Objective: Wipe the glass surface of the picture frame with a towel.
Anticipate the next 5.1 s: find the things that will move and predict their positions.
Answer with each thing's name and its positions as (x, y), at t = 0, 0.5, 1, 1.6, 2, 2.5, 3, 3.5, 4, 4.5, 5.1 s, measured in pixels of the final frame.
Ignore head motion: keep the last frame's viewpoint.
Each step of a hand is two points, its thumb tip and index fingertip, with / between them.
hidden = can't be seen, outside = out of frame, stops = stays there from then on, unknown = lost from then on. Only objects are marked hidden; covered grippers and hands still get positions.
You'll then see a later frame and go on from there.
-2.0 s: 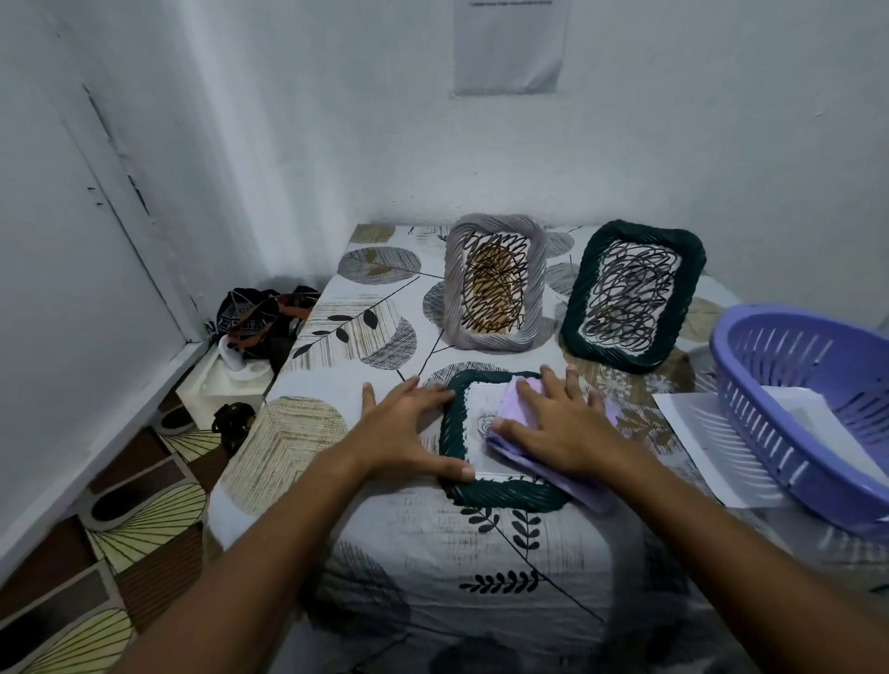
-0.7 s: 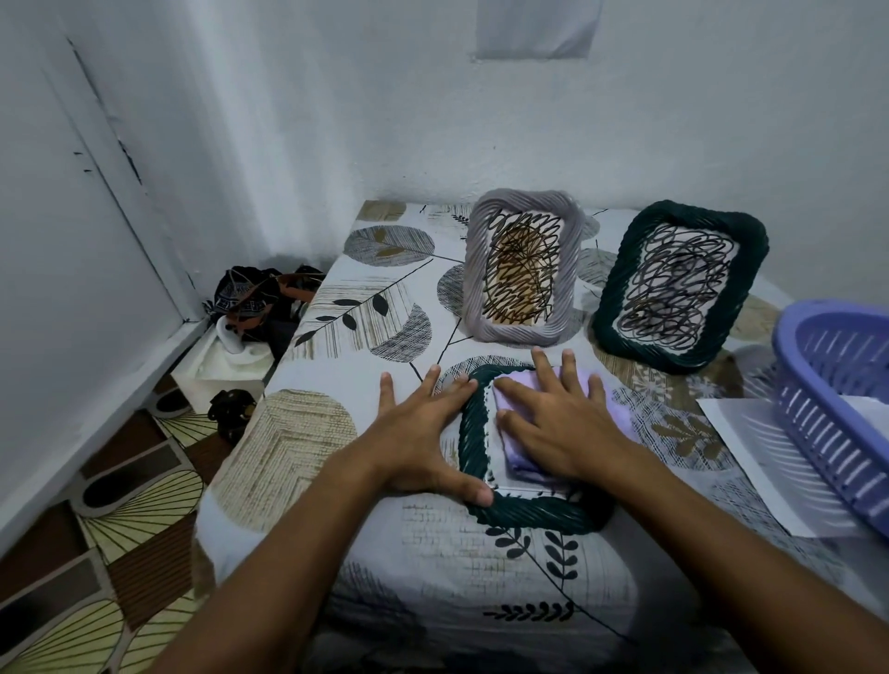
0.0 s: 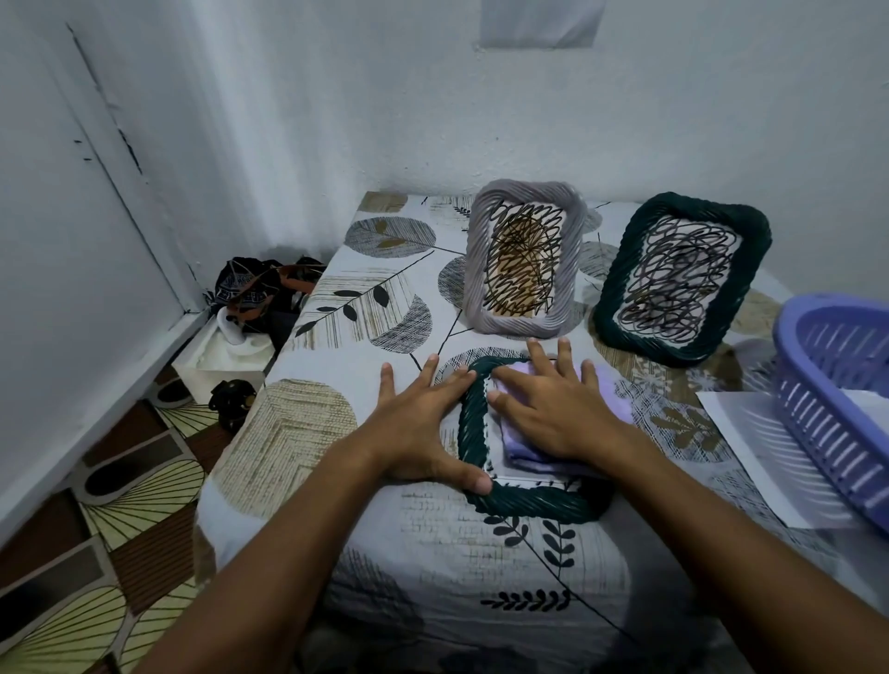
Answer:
lilac cloth towel: (558, 418) (559, 420) (551, 427) (551, 429) (555, 439) (554, 438) (561, 432) (557, 435) (563, 438) stops
left hand: (495, 484)/(476, 364) (493, 485)/(476, 364) (493, 484)/(476, 364) (496, 487)/(477, 364) (494, 484)/(477, 365) (493, 483)/(477, 364) (497, 505)/(476, 374) stops
right hand: (490, 387)/(491, 364) (496, 393)/(499, 362) (491, 394)/(484, 369) (492, 393)/(482, 372) (498, 403)/(482, 385) (495, 404)/(480, 383) (501, 426)/(486, 387) (494, 438)/(480, 407) (508, 442)/(476, 418) (503, 438)/(475, 416) (504, 452)/(477, 423)

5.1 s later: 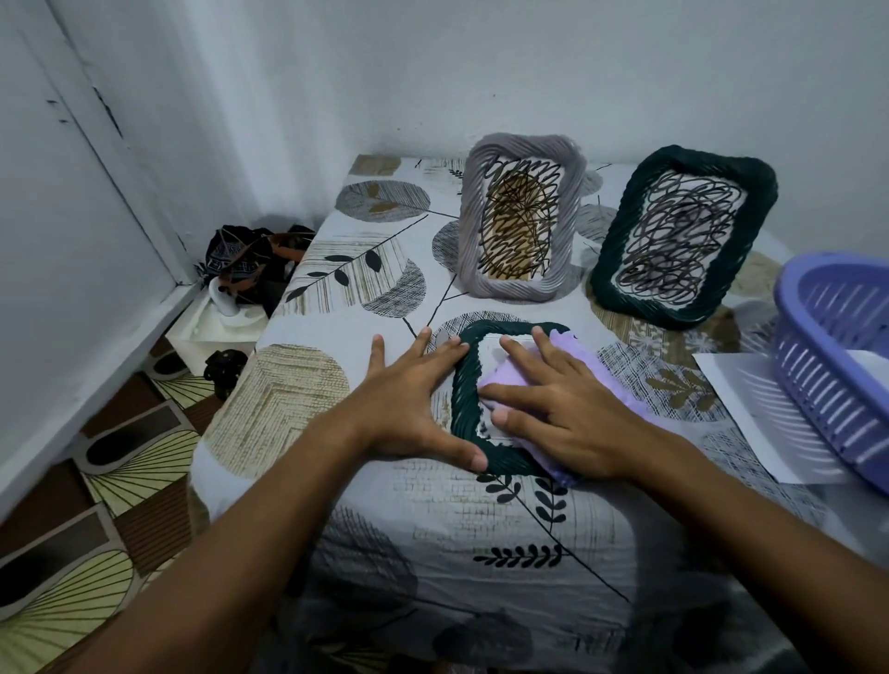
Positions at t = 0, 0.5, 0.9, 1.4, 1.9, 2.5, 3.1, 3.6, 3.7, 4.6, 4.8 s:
lilac cloth towel: (557, 402) (561, 405) (562, 407) (565, 407) (565, 401) (564, 403) (569, 418) (567, 419) (569, 418) (574, 423) (575, 422)
right hand: (497, 411)/(470, 385) (507, 401)/(473, 371) (496, 408)/(470, 388) (522, 412)/(489, 393) (503, 427)/(476, 402) (501, 435)/(472, 410) (515, 415)/(471, 427) (507, 414)/(468, 412) (510, 410)/(469, 403) (519, 404)/(478, 436) (517, 403)/(482, 436)

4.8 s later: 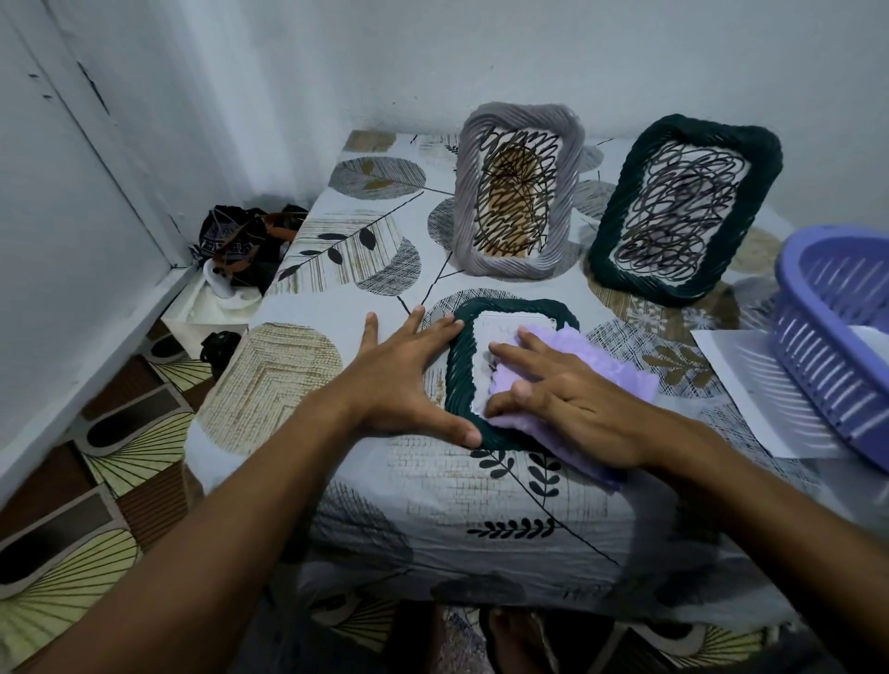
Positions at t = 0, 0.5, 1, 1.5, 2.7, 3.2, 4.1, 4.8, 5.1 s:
lilac cloth towel: (569, 397) (573, 400) (552, 368) (530, 351) (531, 363) (538, 364) (563, 368) (565, 365) (562, 358)
right hand: (510, 379)/(476, 413) (512, 377)/(491, 373) (508, 384)/(509, 326) (489, 372)/(481, 304) (490, 412)/(503, 312) (501, 413)/(503, 305) (548, 421)/(519, 307) (552, 410)/(524, 298) (555, 380)/(537, 308)

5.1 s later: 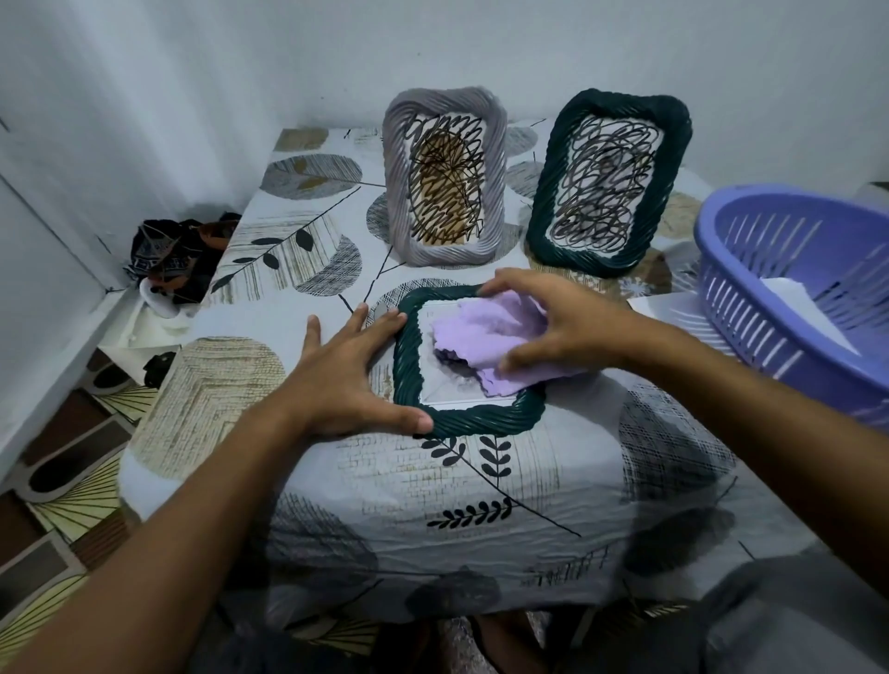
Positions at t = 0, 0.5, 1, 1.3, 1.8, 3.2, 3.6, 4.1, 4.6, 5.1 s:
lilac cloth towel: (504, 339) (502, 317) (502, 302) (504, 300) (507, 292) (497, 300) (495, 303) (491, 304) (487, 321) (485, 336)
right hand: (498, 362)/(476, 293) (545, 363)/(491, 348) (521, 355)/(483, 332) (523, 366)/(487, 331) (509, 358)/(484, 322) (508, 366)/(491, 342) (499, 315)/(493, 352) (500, 281)/(505, 339) (502, 302)/(503, 366) (506, 333)/(508, 395)

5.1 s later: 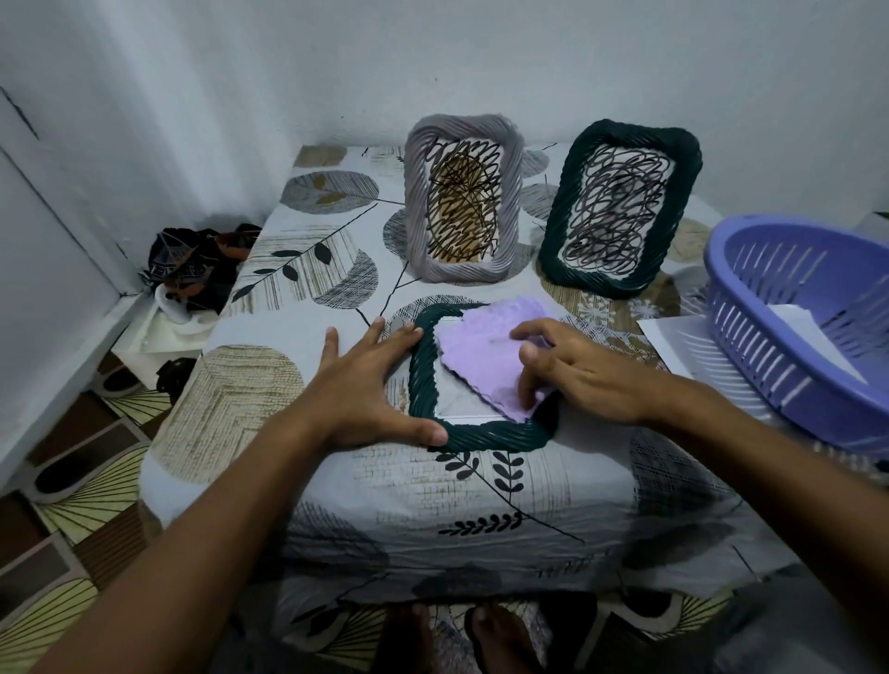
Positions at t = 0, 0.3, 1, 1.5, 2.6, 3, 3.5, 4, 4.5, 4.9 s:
lilac cloth towel: (500, 353) (501, 342) (498, 307) (497, 300) (495, 292) (496, 309) (499, 323) (492, 340) (498, 343) (495, 352)
right hand: (521, 350)/(521, 411) (528, 339)/(509, 386) (510, 284)/(506, 343) (510, 288)/(507, 342) (471, 282)/(464, 317) (489, 287)/(480, 357) (498, 309)/(503, 364) (495, 319)/(479, 337) (463, 347)/(465, 304) (465, 360)/(440, 317)

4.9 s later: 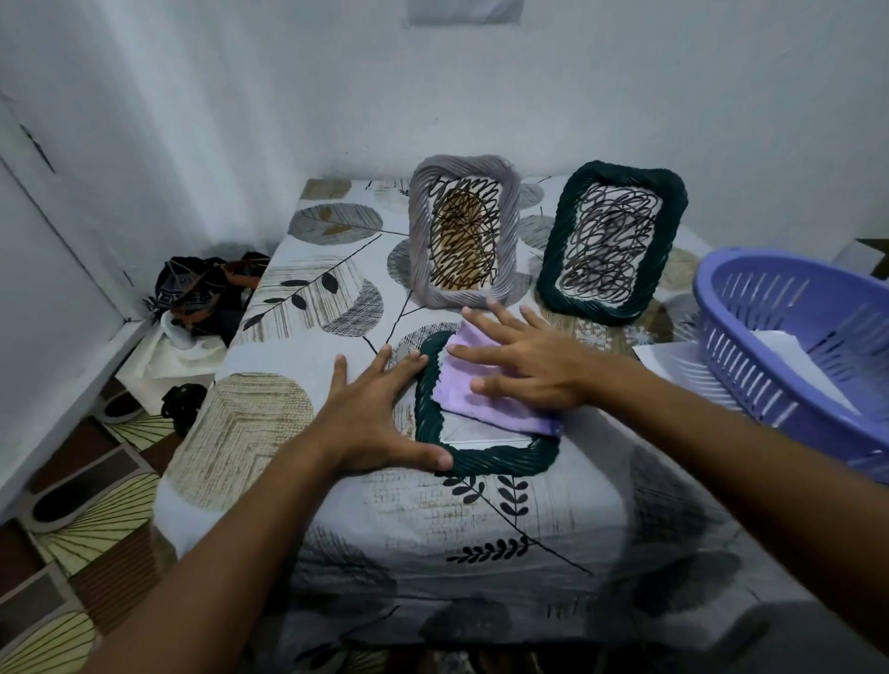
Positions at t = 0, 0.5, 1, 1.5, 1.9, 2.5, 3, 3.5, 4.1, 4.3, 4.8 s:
lilac cloth towel: (497, 378) (500, 384) (492, 380) (512, 386) (509, 404) (500, 391) (500, 392) (504, 415) (503, 401) (499, 395) (500, 394)
right hand: (469, 386)/(444, 344) (444, 375)/(467, 333) (441, 374)/(448, 334) (470, 369)/(481, 333) (454, 394)/(470, 355) (448, 376)/(462, 342) (449, 378)/(461, 342) (448, 396)/(459, 361) (448, 394)/(455, 356) (457, 388)/(464, 345) (454, 401)/(460, 374)

